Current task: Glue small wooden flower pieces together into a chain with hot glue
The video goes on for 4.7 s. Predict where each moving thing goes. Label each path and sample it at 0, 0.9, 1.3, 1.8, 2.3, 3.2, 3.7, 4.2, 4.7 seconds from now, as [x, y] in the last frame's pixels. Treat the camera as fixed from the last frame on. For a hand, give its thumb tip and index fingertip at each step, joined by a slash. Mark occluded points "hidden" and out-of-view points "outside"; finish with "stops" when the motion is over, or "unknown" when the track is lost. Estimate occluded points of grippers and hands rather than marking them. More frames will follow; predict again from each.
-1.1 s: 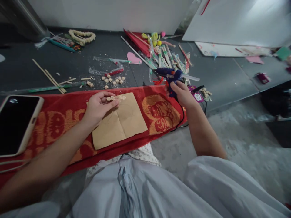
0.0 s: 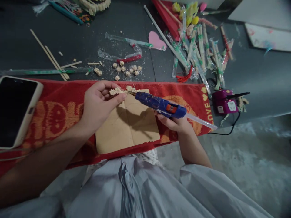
chain of small wooden flowers: [123, 91] [122, 91] [123, 91] [122, 91] [123, 93] [125, 93] [126, 94] [127, 96] [127, 97]
blue hot glue gun: [163, 106] [160, 107] [156, 110] [160, 110] [158, 111] [206, 98] [198, 93] [188, 87] [175, 79]
left hand: [129, 96]/[116, 91] [133, 97]/[120, 91] [131, 96]/[118, 91] [127, 97]/[119, 91] [127, 97]/[119, 91] [132, 96]/[119, 91] [133, 99]/[121, 93] [133, 103]/[121, 94] [134, 104]/[120, 95]
right hand: [154, 116]/[156, 117] [153, 117]/[153, 111] [154, 112]/[150, 108] [157, 114]/[153, 109] [155, 116]/[151, 109] [187, 107]/[195, 104] [150, 103]/[146, 87] [133, 100]/[125, 95] [132, 100]/[129, 98]

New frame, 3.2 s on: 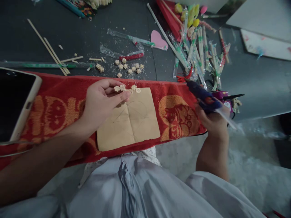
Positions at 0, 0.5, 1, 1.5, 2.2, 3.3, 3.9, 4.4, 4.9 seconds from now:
blue hot glue gun: [206, 98] [201, 98] [195, 97] [187, 97] stops
left hand: [135, 94]/[121, 88] [136, 96]/[123, 90] [136, 100]/[123, 92] [136, 102]/[123, 92] [138, 100]/[125, 90] [136, 98]/[122, 90] [139, 99]/[123, 91] [138, 91]/[125, 91] [137, 97]/[123, 96]
right hand: [187, 106]/[193, 104] [152, 101]/[149, 85] [135, 98]/[127, 93] [134, 98]/[131, 95] [136, 96]/[130, 93] [135, 97]/[128, 94] [135, 101]/[130, 93] [137, 101]/[132, 88] [136, 103]/[129, 90]

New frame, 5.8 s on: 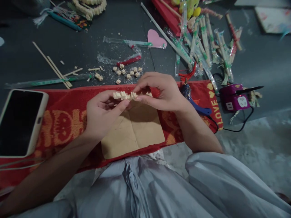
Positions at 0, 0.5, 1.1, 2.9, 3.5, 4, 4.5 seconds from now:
chain of small wooden flowers: [125, 96] [125, 94] [123, 92] [121, 90] stops
blue hot glue gun: [191, 100] [191, 100] [191, 100] hidden [167, 103] [160, 105] [159, 105]
left hand: [135, 101]/[126, 99] [135, 99]/[124, 97] [128, 94]/[122, 95] [126, 91]/[118, 93] [124, 92]/[118, 94] [125, 94]/[117, 95] [128, 93]/[115, 96]
right hand: [132, 101]/[130, 96] [129, 96]/[130, 96] [128, 95]/[130, 97] unknown

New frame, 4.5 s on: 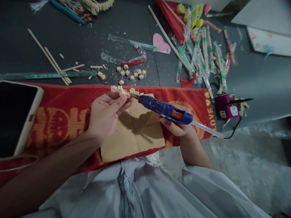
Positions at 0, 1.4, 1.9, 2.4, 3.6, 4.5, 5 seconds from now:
blue hot glue gun: [166, 110] [168, 110] [168, 110] [169, 110] hidden [186, 99] [186, 99]

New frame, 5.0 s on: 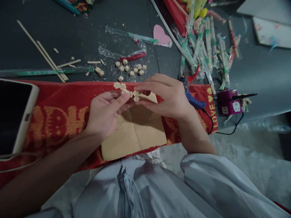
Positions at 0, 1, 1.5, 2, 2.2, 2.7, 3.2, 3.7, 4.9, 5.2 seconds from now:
chain of small wooden flowers: [127, 92] [128, 92] [129, 95] [132, 104] [133, 106] [131, 102] [127, 95] [127, 96] [132, 96] [137, 98]
left hand: [137, 94]/[122, 96] [138, 97]/[122, 97] [139, 99]/[128, 97] [135, 108]/[132, 101] [130, 107]/[137, 103] [135, 106]/[132, 103] [139, 99]/[126, 99] [140, 100]/[127, 101] [144, 103]/[130, 100] [141, 104]/[131, 95]
right hand: [137, 97]/[129, 91] [139, 96]/[128, 91] [143, 94]/[129, 88] [141, 98]/[132, 94] [143, 102]/[132, 95] [143, 100]/[133, 93] [138, 101]/[130, 90] [138, 103]/[132, 92] [139, 102]/[134, 93] [140, 100]/[136, 96]

